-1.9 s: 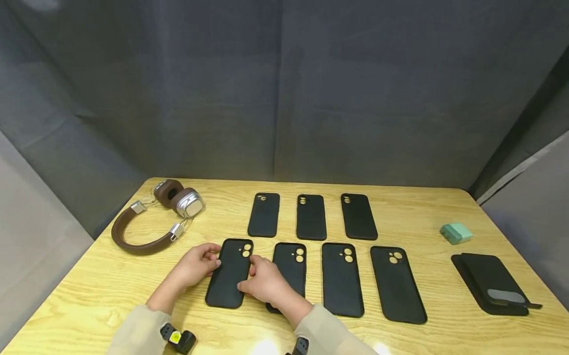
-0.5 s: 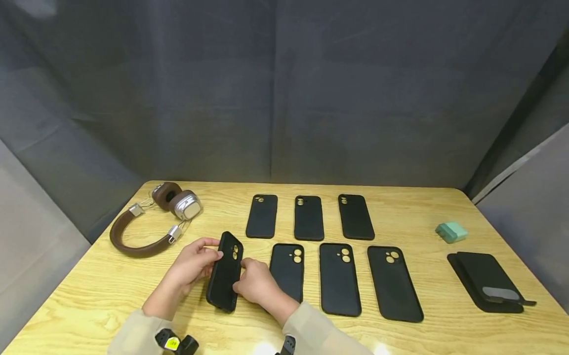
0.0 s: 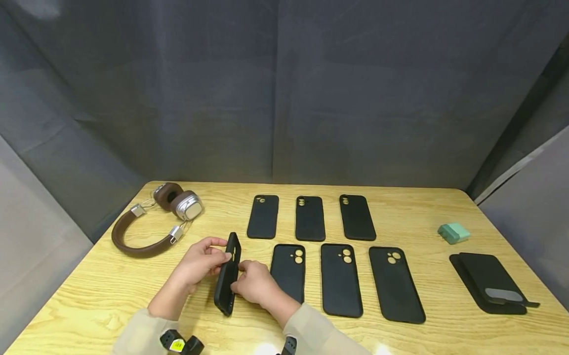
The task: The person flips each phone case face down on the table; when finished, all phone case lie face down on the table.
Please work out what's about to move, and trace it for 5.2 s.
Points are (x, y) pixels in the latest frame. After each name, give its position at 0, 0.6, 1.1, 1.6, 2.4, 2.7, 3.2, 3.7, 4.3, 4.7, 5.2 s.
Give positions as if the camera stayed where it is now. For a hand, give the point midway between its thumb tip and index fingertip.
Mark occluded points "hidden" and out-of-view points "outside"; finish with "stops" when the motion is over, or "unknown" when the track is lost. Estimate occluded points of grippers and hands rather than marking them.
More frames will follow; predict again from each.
black phone case: (228, 273) (231, 273) (233, 273) (236, 272) (232, 260) (228, 260) (227, 272) stops
left hand: (238, 248) (242, 247) (245, 247) (246, 246) (236, 249) (228, 250) (226, 259) (228, 261) (230, 263) (229, 256) (256, 252)
right hand: (245, 274) (241, 270) (237, 272) (243, 272) (244, 261) (250, 258) (249, 274) (250, 275) (250, 275) (252, 271) (271, 267)

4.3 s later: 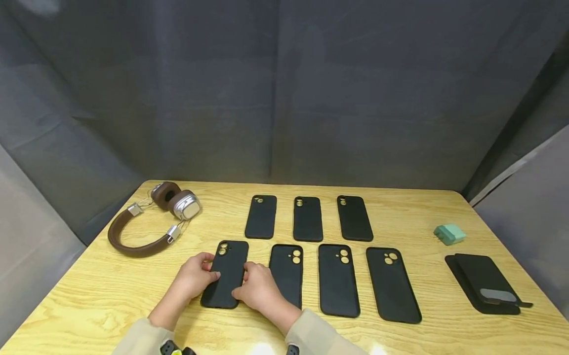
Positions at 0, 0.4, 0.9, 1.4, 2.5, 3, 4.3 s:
black phone case: (284, 278) (284, 278) (284, 278) (284, 278) (282, 279) (282, 279) (268, 278)
left hand: (227, 263) (226, 256) (254, 252) (273, 254) (281, 256) (279, 256) (278, 247)
right hand: (248, 275) (250, 271) (269, 267) (296, 271) (306, 279) (307, 275) (283, 280)

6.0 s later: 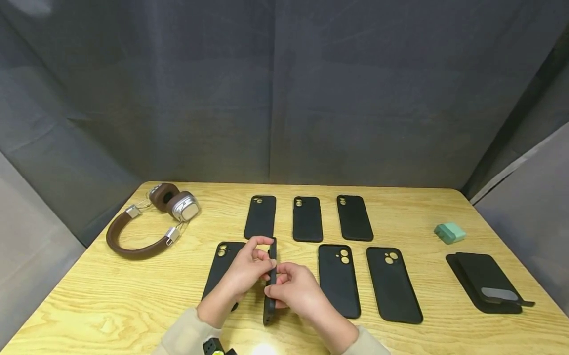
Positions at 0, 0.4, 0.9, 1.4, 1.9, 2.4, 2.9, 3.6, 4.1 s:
black phone case: (270, 279) (273, 270) (273, 264) (276, 268) (276, 279) stops
left hand: (283, 249) (273, 251) (273, 254) (271, 256) (275, 264) (276, 268) (277, 271) (275, 264) (298, 255)
right hand: (276, 278) (284, 267) (289, 263) (297, 267) (298, 282) (298, 283) (298, 283) (298, 277) (319, 267)

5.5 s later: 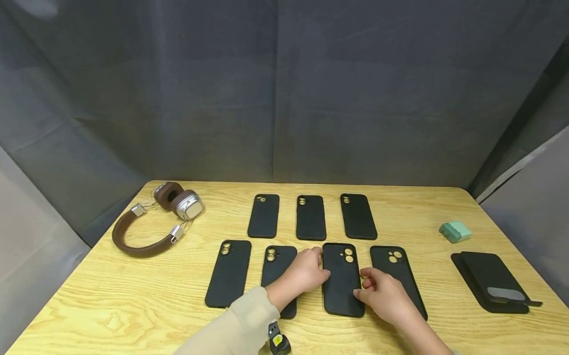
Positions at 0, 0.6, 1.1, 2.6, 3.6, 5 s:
black phone case: (342, 279) (341, 280) (337, 276) (329, 276) (332, 275) (338, 266)
left hand: (332, 259) (330, 261) (329, 254) (335, 243) (339, 243) (331, 254)
right hand: (365, 279) (365, 280) (359, 278) (339, 281) (343, 269) (351, 265)

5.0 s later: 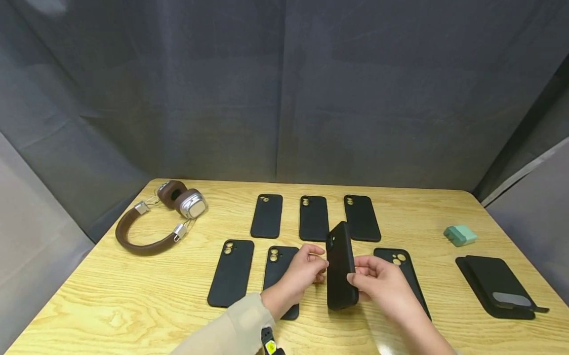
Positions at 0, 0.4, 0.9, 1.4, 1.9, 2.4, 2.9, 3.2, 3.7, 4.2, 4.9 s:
black phone case: (341, 267) (345, 262) (345, 271) (347, 280) stops
left hand: (334, 255) (339, 258) (335, 264) (336, 276) (335, 274) (337, 275) (344, 264) (352, 266) (367, 266) (380, 262) (384, 263)
right hand: (354, 267) (362, 262) (368, 271) (369, 283) (365, 283) (362, 285) (363, 281) (367, 276) (385, 267) (412, 266) (420, 279)

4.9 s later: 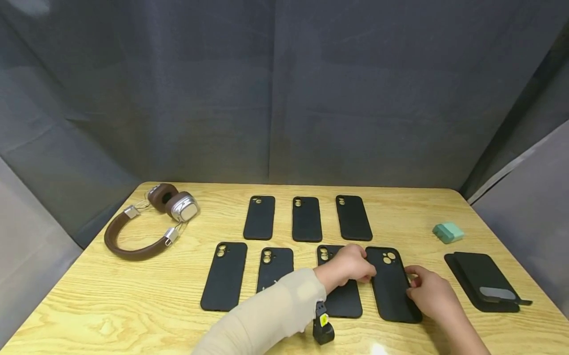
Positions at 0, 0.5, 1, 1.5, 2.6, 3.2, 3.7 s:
black phone case with square camera cutout: (393, 284) (392, 281) (383, 276) (379, 276) (381, 278) (385, 273) hidden
left hand: (376, 261) (378, 257) (375, 245) (380, 248) (382, 249) (378, 249) unknown
right hand: (411, 276) (412, 276) (396, 273) (386, 277) (386, 267) (396, 263) unknown

